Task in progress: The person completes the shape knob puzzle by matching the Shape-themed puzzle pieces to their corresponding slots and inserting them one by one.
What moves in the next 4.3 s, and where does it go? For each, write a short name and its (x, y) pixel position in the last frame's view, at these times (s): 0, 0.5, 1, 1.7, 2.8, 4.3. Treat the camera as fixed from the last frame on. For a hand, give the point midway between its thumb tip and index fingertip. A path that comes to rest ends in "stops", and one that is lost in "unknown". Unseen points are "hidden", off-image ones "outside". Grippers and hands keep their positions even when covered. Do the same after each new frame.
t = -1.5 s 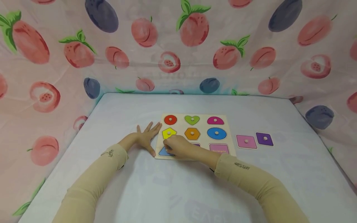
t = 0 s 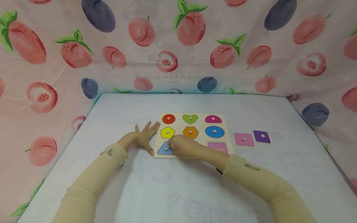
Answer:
right hand: (171, 148) (179, 146) (192, 146) (213, 138) (244, 136) (262, 137)

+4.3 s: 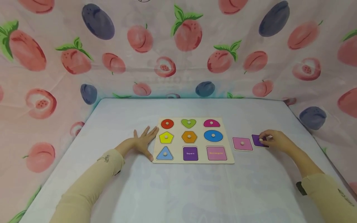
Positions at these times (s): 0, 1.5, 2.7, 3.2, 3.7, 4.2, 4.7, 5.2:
purple square puzzle piece: (260, 141) (258, 140) (240, 139) (231, 141) (220, 144) (209, 146) (200, 148) (194, 150)
right hand: (260, 141) (259, 139) (240, 139) (231, 140) (221, 143) (210, 145) (201, 148) (194, 150)

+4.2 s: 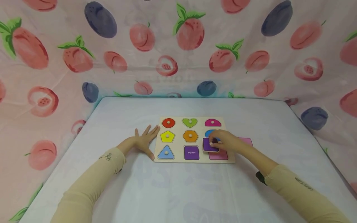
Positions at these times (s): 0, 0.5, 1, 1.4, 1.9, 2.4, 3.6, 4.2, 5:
purple square puzzle piece: (211, 145) (202, 147) (195, 149) (192, 151) stops
right hand: (211, 145) (202, 147) (195, 149) (192, 151) (192, 152) (191, 153) (189, 152) (193, 154) (209, 153)

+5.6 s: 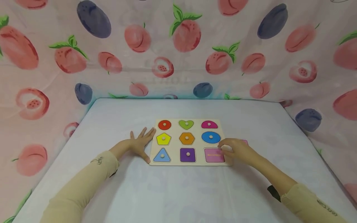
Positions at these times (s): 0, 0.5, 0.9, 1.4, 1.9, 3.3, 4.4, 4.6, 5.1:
pink rectangle puzzle piece: (241, 144) (241, 144) (241, 144) (240, 146) (240, 146) (233, 145) (221, 151) (219, 151) (216, 153)
right hand: (221, 149) (232, 147) (238, 146) (240, 146) (240, 145) (233, 146) (221, 152) (219, 152) (215, 153)

